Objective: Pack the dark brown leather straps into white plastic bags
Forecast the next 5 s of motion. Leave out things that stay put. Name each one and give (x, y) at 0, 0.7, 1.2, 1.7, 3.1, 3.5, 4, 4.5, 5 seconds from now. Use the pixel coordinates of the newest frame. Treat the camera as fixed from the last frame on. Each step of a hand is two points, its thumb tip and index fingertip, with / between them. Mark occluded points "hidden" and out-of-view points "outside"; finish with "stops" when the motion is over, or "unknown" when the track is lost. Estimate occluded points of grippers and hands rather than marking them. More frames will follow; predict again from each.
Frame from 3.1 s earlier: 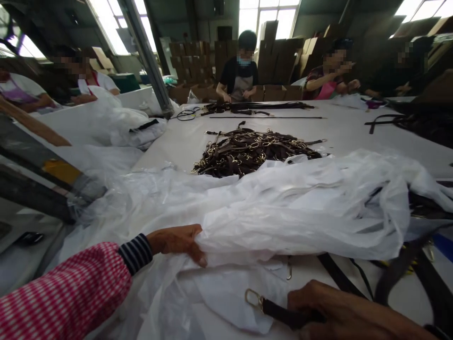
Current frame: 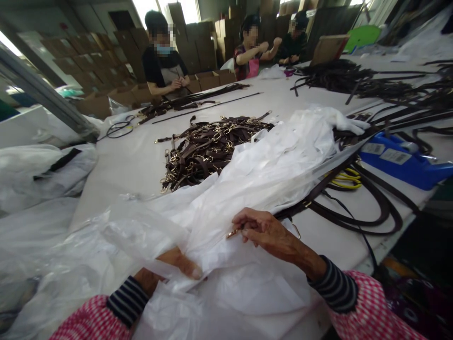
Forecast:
bundle of white plastic bags: (237, 194) (239, 193) (239, 200) (244, 198) (250, 202) (256, 205) (257, 202) (242, 205) (235, 219)
dark brown leather strap with gold clasp: (326, 184) (359, 174) (358, 195) (347, 220) (337, 227) (349, 224) hidden hidden hidden
left hand: (202, 276)/(206, 260) (205, 273)/(208, 261) (208, 282)/(220, 250) (212, 286)/(207, 272) (219, 290)/(226, 259) (220, 290)/(225, 265) (226, 300)/(225, 281) unknown
right hand: (248, 234)/(236, 228) (252, 253)/(240, 244) (251, 252)/(246, 253) (263, 245)/(260, 249) (279, 256)/(278, 259) (291, 249)/(278, 255) (288, 231)/(273, 238) (276, 230)/(260, 231) (280, 234)/(258, 236)

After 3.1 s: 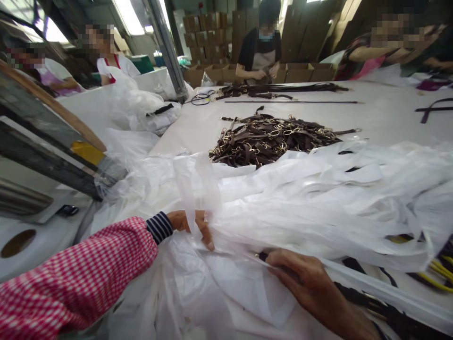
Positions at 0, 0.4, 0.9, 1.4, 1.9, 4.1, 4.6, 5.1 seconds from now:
bundle of white plastic bags: (273, 208) (276, 214) (279, 210) (263, 205) (249, 213) (279, 202) (345, 197) (278, 204)
dark brown leather strap with gold clasp: (368, 304) (391, 316) hidden hidden hidden outside stops
left hand: (209, 252)/(225, 237) (210, 253)/(222, 241) (210, 262)/(216, 250) unknown
right hand: (272, 269)/(270, 271) (289, 274)/(272, 268) (296, 257)/(276, 250) (284, 247)/(266, 238) (285, 256)/(263, 241) (266, 243)/(265, 243) unknown

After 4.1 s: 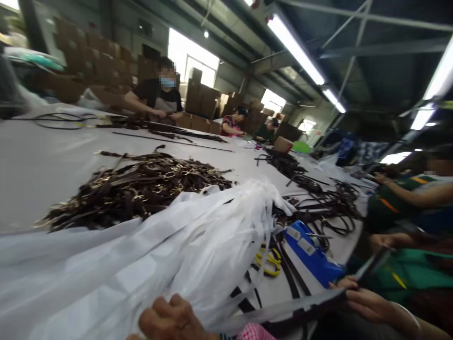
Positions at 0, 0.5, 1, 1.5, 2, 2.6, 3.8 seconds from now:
bundle of white plastic bags: (170, 260) (221, 233) (166, 266) (155, 270) (157, 266) (152, 264) (142, 272)
right hand: outside (353, 282)/(344, 294) outside/(148, 333) (158, 339)/(162, 327) (153, 334)/(161, 324) (160, 333)/(161, 325) outside

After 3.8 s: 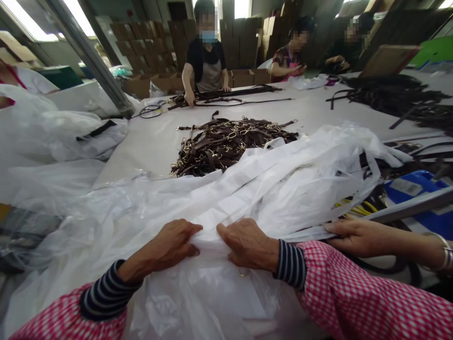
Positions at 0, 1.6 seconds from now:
bundle of white plastic bags: (234, 203) (196, 216)
left hand: (196, 250)/(199, 244) (168, 328)/(155, 284)
right hand: (228, 256)/(223, 238) (248, 182)/(248, 185)

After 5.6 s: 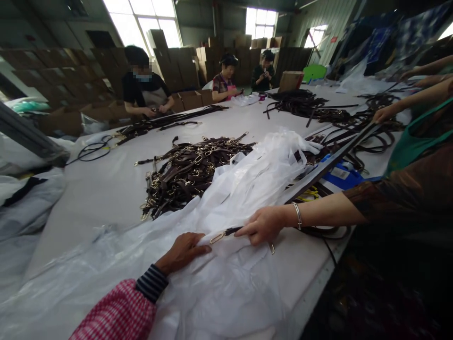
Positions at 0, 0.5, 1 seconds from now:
right hand: (251, 220)/(248, 231) (245, 231)/(233, 248) (262, 273)/(260, 281)

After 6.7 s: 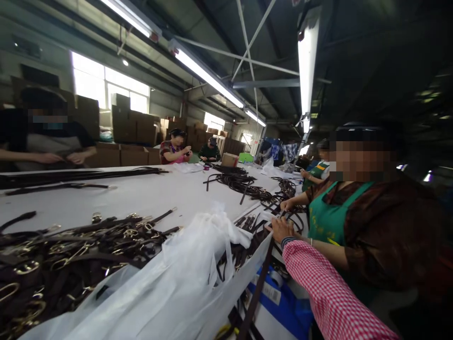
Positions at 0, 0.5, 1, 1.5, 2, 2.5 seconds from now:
right hand: (270, 226)/(271, 221) (276, 261)/(264, 240) unknown

